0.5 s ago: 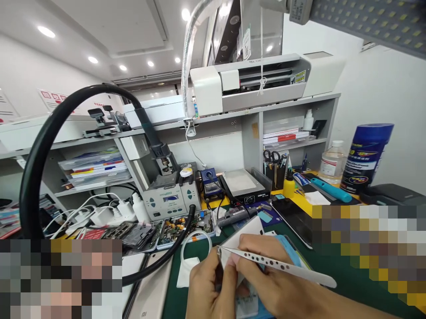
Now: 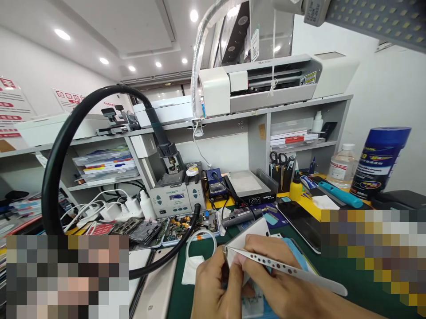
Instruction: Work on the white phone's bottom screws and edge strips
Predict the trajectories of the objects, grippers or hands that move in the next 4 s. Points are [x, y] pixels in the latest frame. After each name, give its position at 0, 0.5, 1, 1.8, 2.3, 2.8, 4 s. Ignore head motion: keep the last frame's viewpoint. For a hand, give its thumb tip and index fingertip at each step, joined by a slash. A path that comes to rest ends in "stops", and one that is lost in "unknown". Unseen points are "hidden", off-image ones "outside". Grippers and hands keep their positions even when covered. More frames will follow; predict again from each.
white smartphone: [248, 245] [249, 247] [246, 269] [239, 265] [233, 255] [220, 216] [242, 247]
perforated metal tweezers: [288, 269] [291, 267] [301, 227] [290, 216] [291, 209] [283, 212] [314, 224]
left hand: [240, 257]/[242, 271] [241, 254]/[243, 275] [226, 240]/[221, 226] [216, 226]/[216, 213] [210, 225]/[210, 210] [213, 226]/[207, 213] [257, 264]/[248, 233]
right hand: [240, 259]/[248, 287] [242, 260]/[250, 285] [271, 218]/[273, 242] [265, 214]/[270, 234] [266, 217]/[259, 220] [253, 211]/[245, 208] [267, 202]/[260, 227]

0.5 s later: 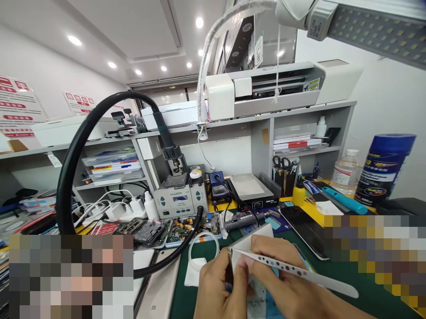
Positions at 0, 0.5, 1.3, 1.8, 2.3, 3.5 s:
white smartphone: [252, 250] [249, 272] [243, 268] [236, 258] [224, 219] [245, 250]
perforated metal tweezers: [294, 270] [304, 232] [293, 220] [294, 214] [286, 216] [317, 229]
left hand: [244, 257]/[246, 278] [231, 242]/[224, 228] [220, 229]/[220, 215] [214, 227]/[214, 213] [217, 228]/[211, 215] [261, 267]/[251, 237]
right hand: [246, 262]/[254, 288] [275, 222]/[276, 246] [269, 218]/[273, 238] [270, 221]/[262, 224] [256, 214]/[248, 211] [271, 206]/[264, 230]

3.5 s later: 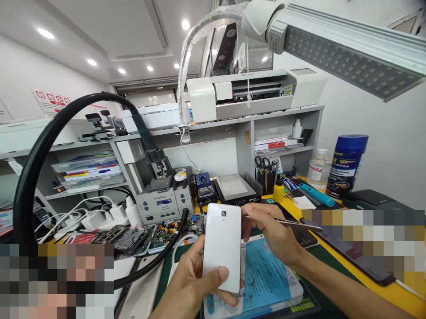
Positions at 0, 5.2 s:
white smartphone: [222, 248] [190, 281]
perforated metal tweezers: [283, 222] [275, 236]
left hand: [233, 263]/[229, 235] [207, 274]/[197, 283]
right hand: [245, 204]/[238, 228] [235, 234]/[246, 244]

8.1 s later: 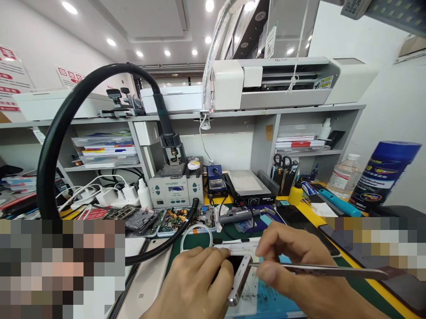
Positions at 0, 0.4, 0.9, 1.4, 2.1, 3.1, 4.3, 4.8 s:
white smartphone: [234, 276] [234, 274] [231, 269] [231, 270] [234, 283] [233, 282] [233, 289] [227, 273]
perforated metal tweezers: [318, 269] [304, 260] [305, 252] [311, 257] [324, 272] [321, 267] [317, 262] [309, 237]
left hand: [223, 269]/[233, 273] [224, 271]/[233, 274] [225, 270]/[229, 267] [228, 269]/[231, 270] [232, 282]/[236, 281] [234, 281]/[237, 278] [237, 286]/[238, 284] [221, 269]/[232, 268]
right hand: [252, 262]/[262, 264] [251, 243]/[266, 277] [259, 235]/[270, 272] [263, 235]/[275, 274] [256, 271]/[277, 287] [260, 267]/[281, 286] [255, 272]/[279, 296] [268, 217]/[273, 254]

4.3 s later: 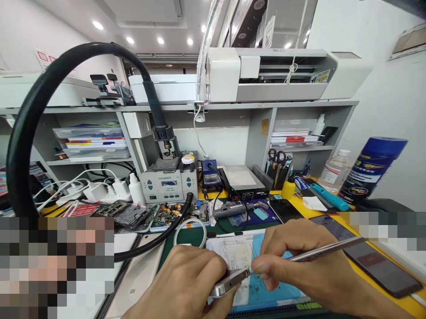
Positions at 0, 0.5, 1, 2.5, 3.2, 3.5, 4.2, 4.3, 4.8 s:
white smartphone: [225, 282] [220, 266] [226, 271] [225, 266] [219, 262] [220, 264] [219, 265] [216, 264] [201, 248]
perforated metal tweezers: [310, 254] [303, 230] [293, 235] [283, 244] [283, 220] [284, 220] [288, 220] stops
left hand: [230, 279]/[231, 277] [213, 262]/[224, 262] [216, 264]/[232, 268] [216, 263]/[233, 251] [206, 263]/[227, 248] [207, 266]/[228, 251] [210, 268]/[239, 233] [204, 268]/[233, 231] [209, 249]/[219, 218]
right hand: [248, 265]/[270, 288] [262, 211]/[266, 247] [255, 211]/[258, 245] [250, 220]/[244, 247] [258, 199]/[260, 230] [258, 200]/[259, 229] [262, 195]/[262, 230] [261, 195]/[263, 231] [265, 194]/[267, 225]

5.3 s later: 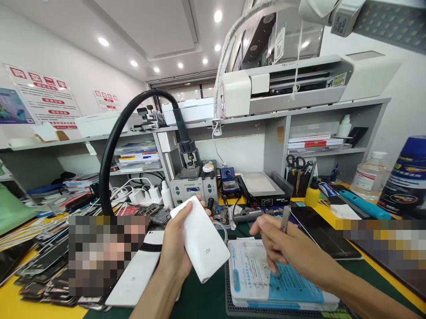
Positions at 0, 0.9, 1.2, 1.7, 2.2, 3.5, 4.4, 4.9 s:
white smartphone: [200, 239] [240, 201] [243, 205] [254, 210] [290, 211] [296, 203] [316, 221] [317, 224]
perforated metal tweezers: [284, 225] [286, 213] [282, 229] [290, 207] [303, 185] [299, 183] hidden hidden
left hand: [195, 201]/[198, 196] [237, 192]/[246, 188] [240, 193]/[237, 196] [249, 209]/[244, 211] [278, 191]/[280, 199] [282, 182]/[281, 183] unknown
right hand: [257, 215]/[253, 235] [267, 217]/[264, 238] [256, 234]/[252, 218] [268, 220]/[294, 231] [282, 190]/[284, 202] [282, 188]/[280, 204] [315, 205]/[318, 203] [316, 210]/[319, 209]

